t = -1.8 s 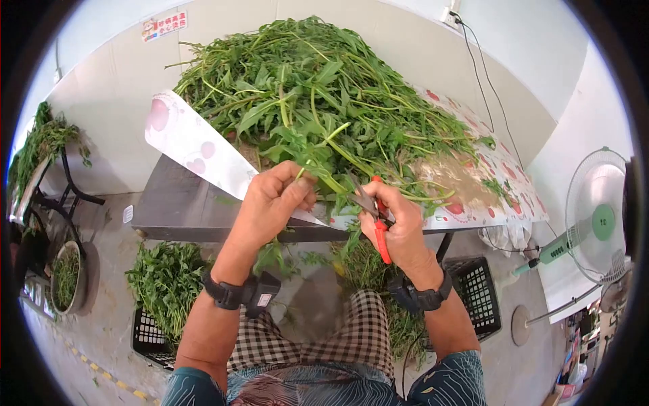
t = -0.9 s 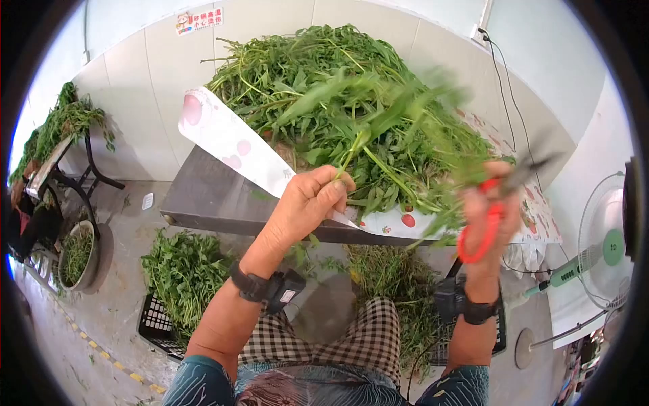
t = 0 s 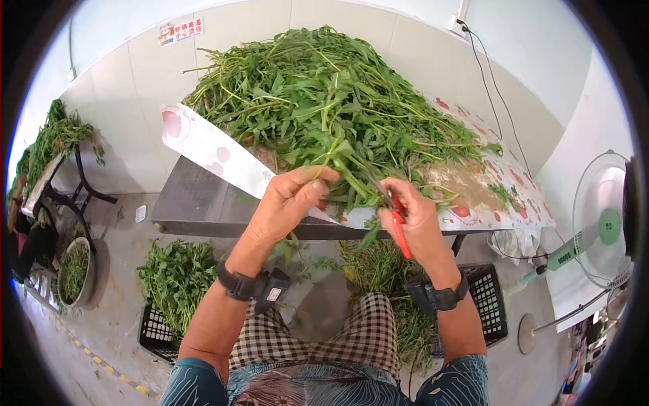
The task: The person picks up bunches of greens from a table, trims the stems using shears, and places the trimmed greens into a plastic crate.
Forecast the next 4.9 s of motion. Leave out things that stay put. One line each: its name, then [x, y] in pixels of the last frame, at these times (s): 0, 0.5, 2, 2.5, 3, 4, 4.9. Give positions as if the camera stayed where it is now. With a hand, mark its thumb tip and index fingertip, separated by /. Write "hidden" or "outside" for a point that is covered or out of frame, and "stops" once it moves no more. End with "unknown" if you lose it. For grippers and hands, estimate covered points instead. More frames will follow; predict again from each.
red-handled shears: [393, 214] [388, 208] [388, 208] [420, 191] [454, 174] [455, 148] [488, 183]
bunch of leafy greens: [333, 152] [336, 153] [337, 156] [342, 146] [343, 141] [345, 144] [362, 148]
left hand: [325, 179]/[332, 181] [326, 184]/[331, 186] [327, 184]/[328, 193] [324, 185]/[328, 191] [324, 183]/[327, 193] [323, 189]/[328, 189] [313, 175]/[318, 177]
right hand: [381, 213]/[382, 185] [374, 210]/[379, 180] [376, 210]/[381, 183] [402, 191]/[409, 166] [431, 179]/[442, 153] [447, 144]/[439, 125] [483, 175]/[475, 145]

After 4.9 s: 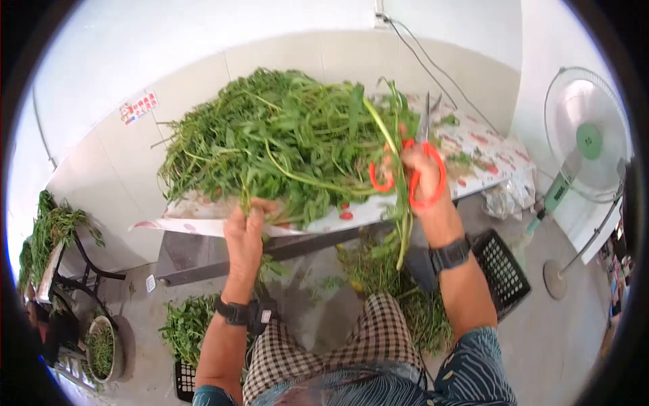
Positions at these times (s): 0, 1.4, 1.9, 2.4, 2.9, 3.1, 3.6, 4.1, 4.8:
red-handled shears: [416, 157] [414, 114] [381, 206] [346, 246] [334, 247] [331, 245] [326, 245] [322, 243] [378, 232]
bunch of leafy greens: [289, 173] [260, 243] [266, 246] [261, 261] [260, 267] [266, 266] [266, 260] [266, 270] [264, 214]
left hand: [259, 206]/[267, 206] [247, 217]/[260, 223] [252, 214]/[265, 215] [256, 224]/[272, 224] [259, 232]/[269, 227] [265, 239]/[271, 233] [263, 239]/[271, 234] [264, 251]/[271, 248] [282, 202]/[275, 198]
right hand: [405, 153]/[393, 129] [392, 115]/[396, 100] [374, 196]/[358, 190] [343, 245]/[328, 241] [332, 247]/[319, 247] [329, 245]/[318, 246] [321, 246]/[312, 248] [315, 242]/[308, 247] [376, 233]/[362, 237]

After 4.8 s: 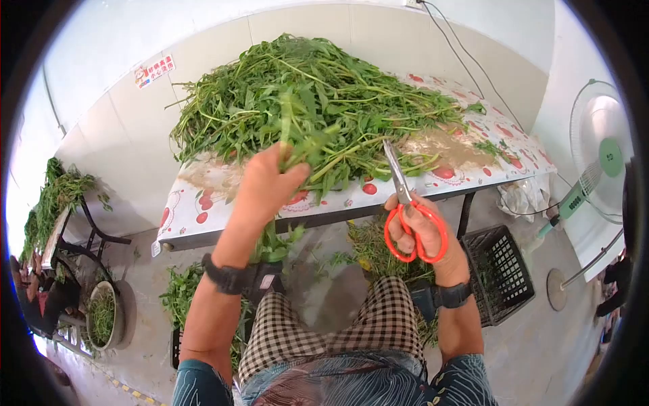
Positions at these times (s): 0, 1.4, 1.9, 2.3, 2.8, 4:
red-handled shears: [408, 208] [324, 259] [371, 260] [375, 275] [377, 279] [368, 279]
bunch of leafy greens: [284, 178] [298, 261] [239, 287] [222, 302] [220, 323] [183, 308]
left hand: [305, 165]/[297, 161] [291, 242]/[303, 235] [208, 254]/[216, 245] [205, 291]/[211, 288] [197, 321]/[202, 318] [176, 319]/[178, 316]
right hand: [406, 209]/[389, 212] [308, 273]/[318, 233] [355, 263]/[357, 251] [364, 276]/[363, 271] [373, 272]/[367, 274] [363, 271]/[361, 272]

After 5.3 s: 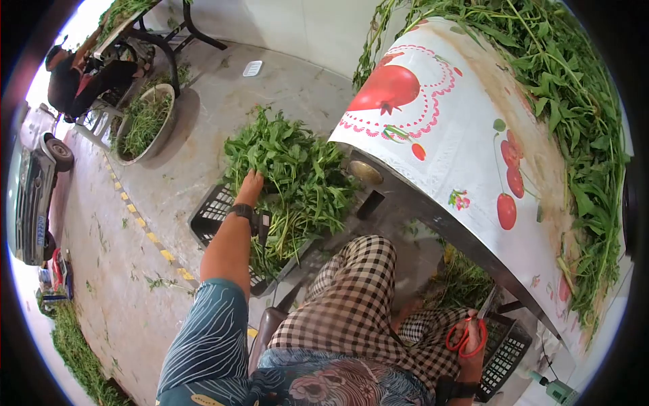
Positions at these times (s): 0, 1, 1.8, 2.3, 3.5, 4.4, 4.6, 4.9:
red-handled shears: [472, 328] [487, 348] [586, 347] [599, 300] [587, 357] hidden [597, 324] [604, 315]
bunch of long-stemmed greens: [597, 268] [597, 268] [597, 268] [613, 238] [600, 327] [558, 350] [553, 350] [553, 351]
right hand: [475, 318]/[471, 311] [493, 342]/[491, 335] [586, 343]/[598, 334] [599, 306]/[607, 294] [589, 353]/[593, 333] unknown

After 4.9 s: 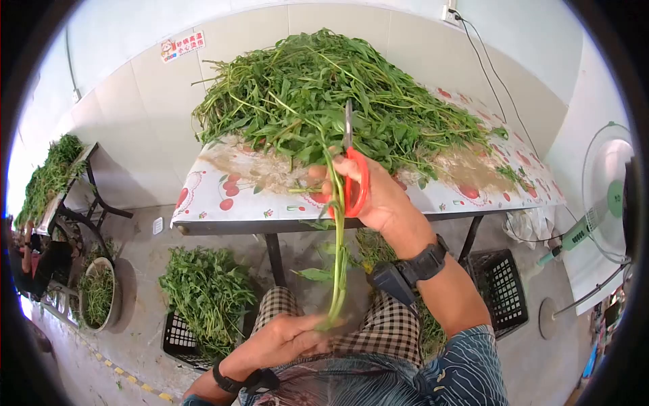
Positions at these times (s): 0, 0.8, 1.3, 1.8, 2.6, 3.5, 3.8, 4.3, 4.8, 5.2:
red-handled shears: [349, 164] [464, 136] [508, 187] [428, 279] [416, 268] [409, 265] [412, 265] [457, 251] [429, 187] [448, 223]
bunch of long-stemmed greens: [339, 223] [394, 214] [400, 228] [391, 240] [386, 251] [380, 261] [383, 253] [325, 205] [373, 211] [396, 216]
left hand: [323, 336]/[340, 318] [323, 279]/[330, 283] [339, 294]/[341, 299] [341, 296]/[342, 300] [339, 315]/[342, 316] [339, 313]/[343, 315] [340, 312]/[345, 313] [326, 274]/[325, 271] [359, 263]/[363, 264] [388, 252]/[396, 248]
right hand: [338, 158]/[333, 158] [454, 127]/[454, 129] [518, 188]/[497, 181] [435, 293]/[415, 268] [418, 271]/[399, 254] [417, 266]/[392, 266] [414, 264]/[392, 266] [444, 249]/[447, 241] [428, 184]/[436, 171] [432, 227]/[442, 206]

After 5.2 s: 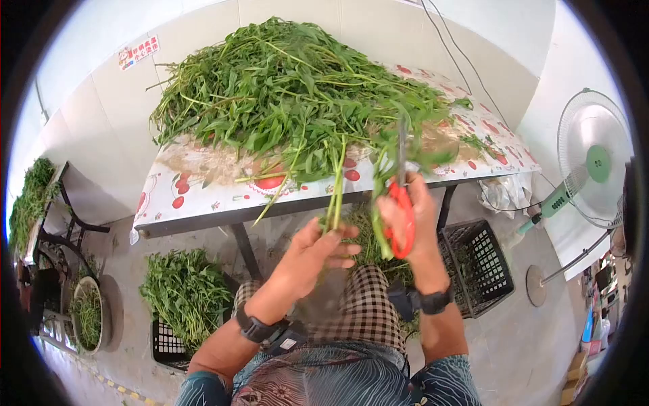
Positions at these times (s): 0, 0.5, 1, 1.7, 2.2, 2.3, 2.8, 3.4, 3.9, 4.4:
red-handled shears: [400, 195] [364, 242] [395, 230] [339, 230] [334, 249] [341, 249] [327, 255] [345, 296] [362, 269] [381, 165]
bunch of long-stemmed greens: [340, 193] [344, 215] [211, 172] [262, 204] [240, 215] [207, 215] [245, 220] [207, 217] [203, 215] [192, 212]
thin green stem: [281, 188] [281, 188] [281, 188] [281, 188] [273, 216] [272, 221] [265, 245] [269, 237] hidden hidden
short cut stem piece: [261, 177] [261, 177] [261, 177] [263, 187] [265, 195] [266, 196] [274, 192] [266, 200] hidden hidden
left hand: [335, 232]/[345, 227] [335, 254]/[341, 251] [232, 206]/[237, 203] [291, 233]/[295, 235] [265, 252]/[274, 252] [230, 239]/[236, 233] [284, 258]/[284, 249] [248, 238]/[250, 230] [240, 240]/[242, 230] [212, 228]/[224, 226]
right hand: [380, 201]/[392, 178] [348, 243]/[353, 220] [377, 232]/[380, 216] [319, 232]/[327, 220] [313, 257]/[316, 233] [321, 267]/[319, 239] [304, 264]/[306, 239] [331, 305]/[326, 270] [346, 278]/[346, 261] [359, 182]/[368, 144]

